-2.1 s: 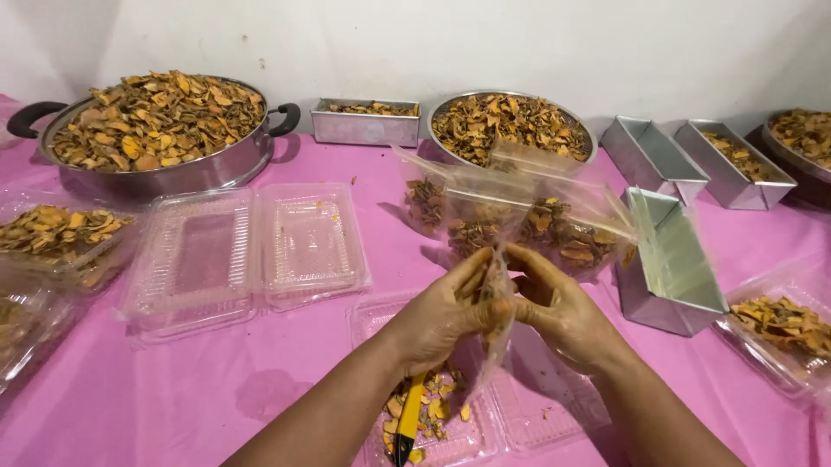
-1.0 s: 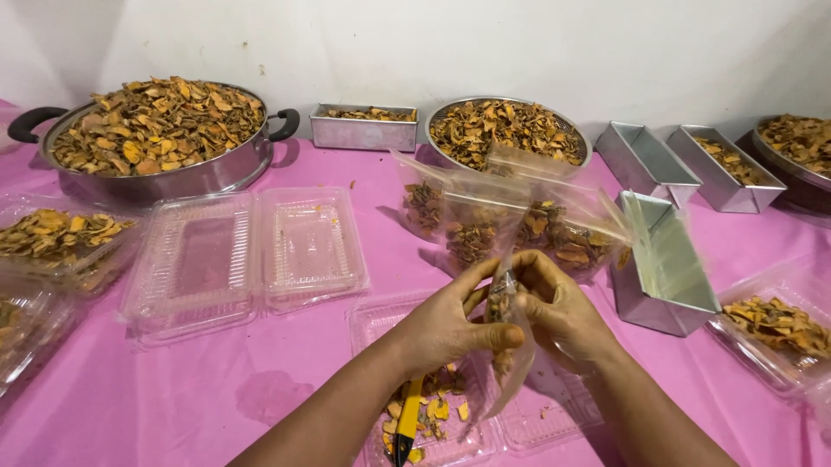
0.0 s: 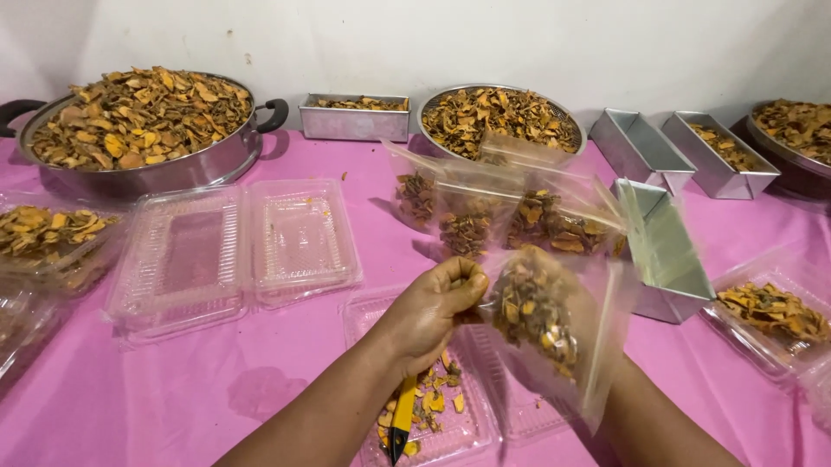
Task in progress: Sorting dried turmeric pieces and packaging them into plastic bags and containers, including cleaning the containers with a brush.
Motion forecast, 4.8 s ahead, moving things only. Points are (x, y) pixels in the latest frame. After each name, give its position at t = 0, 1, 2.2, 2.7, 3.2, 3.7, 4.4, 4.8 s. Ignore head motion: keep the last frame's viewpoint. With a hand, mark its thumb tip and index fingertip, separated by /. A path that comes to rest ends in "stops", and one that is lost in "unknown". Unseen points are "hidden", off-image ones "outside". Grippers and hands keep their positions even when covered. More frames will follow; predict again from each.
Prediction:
clear zip bag of dried turmeric: (552, 324) (573, 276) (621, 230) (579, 252) (565, 244) stops
yellow-handled brush: (405, 402) (405, 402) (405, 402) (405, 402) (405, 402) (380, 395) (513, 265) (509, 266)
left hand: (486, 280)/(485, 282) (489, 300)/(497, 255) (486, 303)/(489, 272) (402, 289)/(390, 274) (377, 305)/(389, 292) (399, 306)/(411, 299) (401, 308)/(420, 310) (397, 383)/(406, 370)
right hand: (524, 261)/(493, 267) (582, 234)/(533, 261) (625, 224)/(631, 201) (599, 225)/(612, 203) (432, 383)/(404, 351) (422, 396)/(418, 392) (522, 276)/(530, 258) (518, 280)/(522, 260)

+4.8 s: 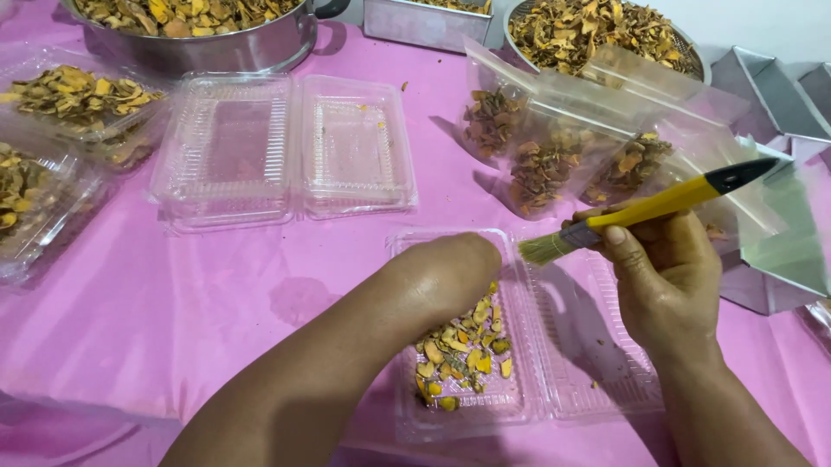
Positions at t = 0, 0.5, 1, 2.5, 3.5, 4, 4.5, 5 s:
yellow-handled brush: (645, 210) (632, 234) (721, 219) (682, 220) (572, 244) (584, 234) (592, 253) (641, 203)
pale dried turmeric slice: hidden (488, 212) (576, 307) (585, 366) stops
oval dried turmeric slice: hidden hidden hidden (554, 244) (583, 334) stops
yellow dried turmeric slice: hidden hidden hidden hidden hidden hidden (463, 278) (576, 335)
left hand: (439, 317)/(452, 306) (495, 230)/(518, 205) (587, 303)/(602, 306) (547, 251)/(559, 253) (469, 339)/(473, 341) (483, 369)/(492, 371) (459, 282)/(450, 261) (555, 339)/(568, 330)
right hand: (612, 232)/(619, 210) (597, 246)/(616, 226) (664, 214)/(688, 199) (628, 225)/(632, 217) (544, 259)/(548, 240) (556, 252)/(562, 228) (560, 270)/(558, 247) (608, 208)/(609, 191)

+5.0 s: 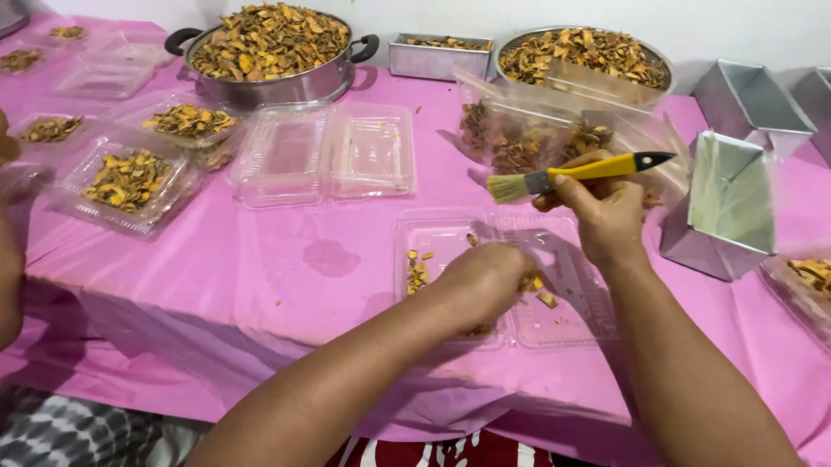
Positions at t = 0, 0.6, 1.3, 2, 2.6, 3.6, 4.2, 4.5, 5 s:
yellow-handled brush: (580, 173) (568, 180) (525, 221) (549, 199) (593, 173) (567, 187) (556, 194) stops
yellow dried turmeric slice: (535, 283) (548, 308) (548, 308) (548, 308) hidden hidden hidden hidden hidden
dried turmeric slice: hidden hidden (439, 249) (442, 248) (589, 302) stops
left hand: (521, 290)/(534, 284) (461, 301)/(467, 287) (446, 259)/(446, 241) (444, 252)/(440, 234) (538, 298)/(557, 287) (524, 286)/(539, 283) (525, 295)/(542, 284) (531, 291)/(555, 280) (441, 314)/(445, 313)
right hand: (553, 177)/(557, 166) (541, 188)/(546, 176) (497, 233)/(497, 219) (523, 203)/(521, 187) (568, 177)/(568, 163) (540, 192)/(539, 176) (530, 199)/(527, 184) stops

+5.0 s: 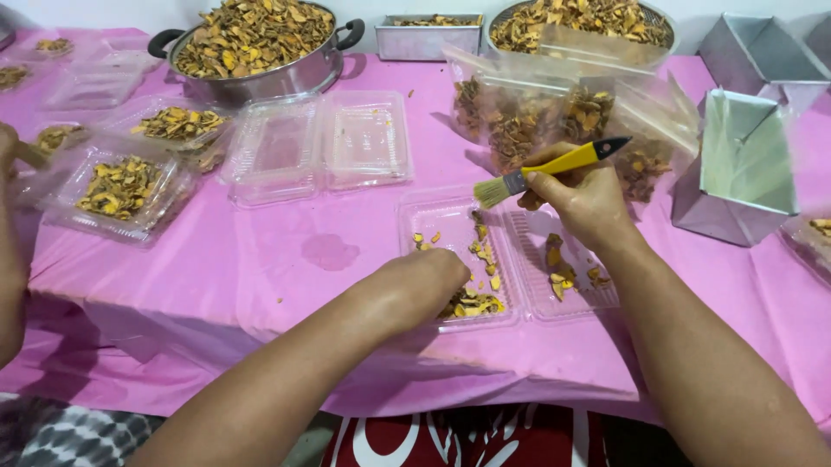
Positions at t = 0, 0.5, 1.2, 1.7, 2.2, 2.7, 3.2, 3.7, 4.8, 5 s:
yellow-handled brush: (552, 167) (553, 167) (531, 193) (537, 185) (530, 185) (536, 183) (607, 139) (605, 140) (582, 154) (539, 188)
long dried turmeric piece: hidden hidden (441, 236) (451, 238) (448, 235) (448, 233) (488, 226) (577, 302) stops
left hand: (443, 302)/(448, 299) (437, 271)/(449, 265) (442, 242)/(448, 220) (437, 241)/(449, 204) (443, 246)/(449, 192) (446, 246)/(436, 194) (491, 239)/(490, 191) (563, 271)/(586, 252) (432, 261)/(452, 241) (434, 252)/(445, 218)
right hand: (528, 176)/(523, 159) (525, 178)/(520, 159) (507, 206)/(502, 190) (512, 199)/(508, 181) (508, 197)/(504, 179) (510, 191)/(504, 177) (574, 138)/(578, 125) (572, 143)/(576, 129) (550, 159)/(551, 144) (513, 194)/(511, 177)

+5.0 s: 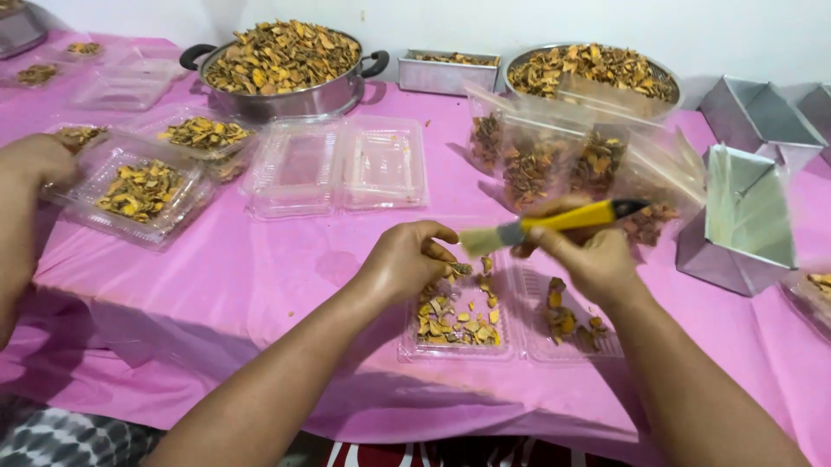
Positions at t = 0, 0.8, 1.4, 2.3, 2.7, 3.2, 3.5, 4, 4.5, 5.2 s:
yellow-handled brush: (556, 224) (538, 244) (554, 222) (562, 219) (625, 188) (614, 190) (610, 193) (602, 195) (551, 231) (537, 248)
thin dried turmeric piece: (460, 267) (452, 261) (462, 262) (464, 256) (568, 282) hidden hidden hidden hidden hidden
small dried turmeric piece: hidden hidden hidden hidden hidden hidden hidden hidden (455, 252) (455, 269)
left hand: (447, 278)/(459, 246) (446, 271)/(452, 233) (459, 263)/(454, 225) (460, 261)/(454, 222) (560, 275)/(603, 264) (477, 335)/(509, 311) (467, 338)/(483, 335) (469, 323)/(480, 322) (458, 266)/(453, 249) (457, 278)/(449, 231)
right hand: (531, 229)/(529, 212) (512, 258)/(505, 241) (528, 228)/(525, 217) (541, 223)/(537, 217) (602, 187)/(608, 185) (590, 191)/(588, 182) (588, 194)/(582, 186) (576, 197)/(573, 186) (529, 238)/(525, 223) (513, 261)/(509, 247)

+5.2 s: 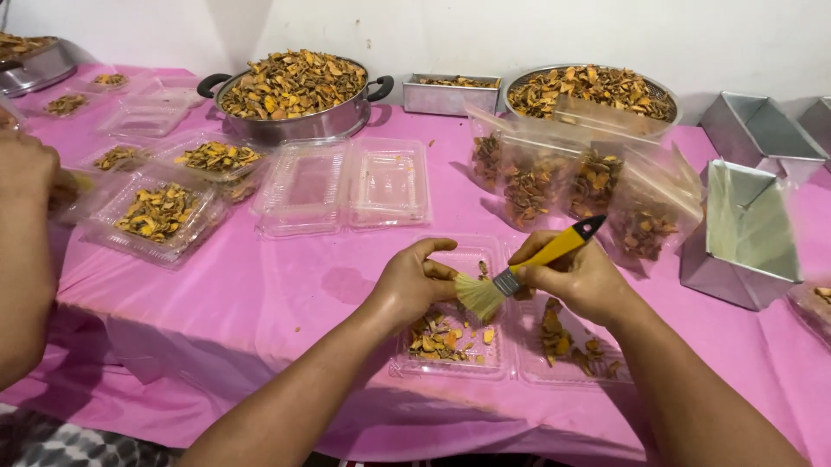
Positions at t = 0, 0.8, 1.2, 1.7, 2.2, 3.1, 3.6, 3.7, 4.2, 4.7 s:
yellow-handled brush: (538, 262) (572, 228) (614, 205) (612, 207) (598, 213) (596, 214) (550, 250) (565, 232) (552, 255) (593, 215)
small dried turmeric piece: (458, 284) (467, 259) (571, 320) hidden hidden hidden hidden hidden hidden hidden
small dried turmeric piece: hidden hidden hidden hidden hidden hidden (461, 256) (464, 256) (463, 260) (479, 269)
left hand: (461, 293)/(452, 247) (465, 252)/(455, 223) (541, 319)/(599, 298) (462, 286)/(463, 280) (476, 301)/(478, 285) (487, 317)/(490, 309) (460, 260)/(460, 250) (464, 262)/(465, 251) (455, 269)/(458, 259) (476, 277)/(479, 265)
right hand: (514, 275)/(511, 262) (546, 238)/(545, 225) (588, 206)/(591, 202) (584, 206)/(584, 200) (571, 214)/(570, 202) (569, 215)/(567, 203) (524, 260)/(519, 244) (535, 236)/(531, 221) (526, 265)/(522, 250) (562, 216)/(559, 200)

